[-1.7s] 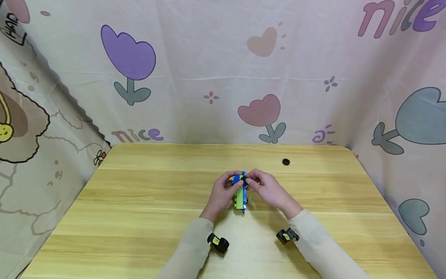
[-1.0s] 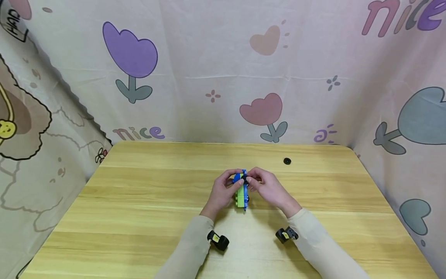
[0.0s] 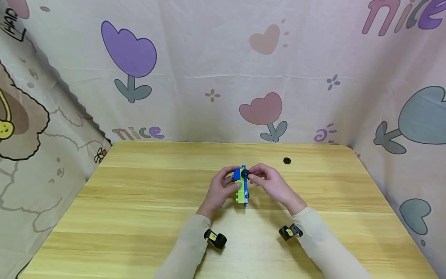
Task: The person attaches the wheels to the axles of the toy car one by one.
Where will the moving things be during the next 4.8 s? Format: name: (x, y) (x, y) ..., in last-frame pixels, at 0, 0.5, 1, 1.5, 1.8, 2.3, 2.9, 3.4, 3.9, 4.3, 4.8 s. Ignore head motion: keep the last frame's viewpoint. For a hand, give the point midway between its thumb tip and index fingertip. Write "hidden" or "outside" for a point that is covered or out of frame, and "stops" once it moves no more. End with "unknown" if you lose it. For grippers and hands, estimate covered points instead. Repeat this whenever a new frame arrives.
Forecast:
black toy wheel: (287, 160) (287, 160) (287, 160) (287, 160) (287, 160) (287, 160) (290, 163) (286, 167) (282, 172) (279, 177) (276, 180)
right hand: (245, 175) (262, 172) (284, 168) (288, 162) (286, 161) (284, 162) (287, 165) (283, 169) (279, 174) (276, 178) (273, 183)

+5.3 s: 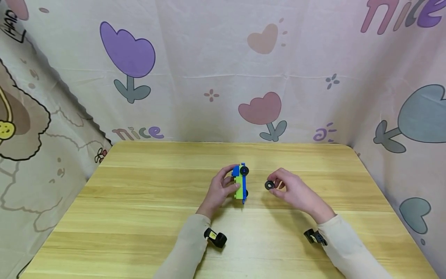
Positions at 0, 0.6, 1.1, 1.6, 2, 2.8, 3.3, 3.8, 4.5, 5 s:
black toy wheel: (269, 185) (261, 189) (256, 191) (252, 191) (248, 191) stops
right hand: (266, 189) (257, 192) (252, 194) (248, 194) (243, 195) stops

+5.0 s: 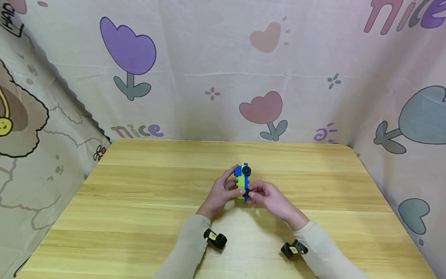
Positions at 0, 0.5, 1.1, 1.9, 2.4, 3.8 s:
blue and green toy car: (242, 182) (243, 182) (239, 181) (239, 180) (242, 181) (242, 165)
black toy wheel: (246, 170) (247, 170) (238, 168) (230, 169) (233, 170) hidden
black toy wheel: (247, 193) (248, 193) (246, 188) (249, 178) (253, 175) hidden
left hand: (237, 178) (238, 178) (230, 173) (223, 176) (225, 177) (227, 162)
right hand: (245, 194) (246, 195) (245, 194) (250, 187) (255, 183) (252, 167)

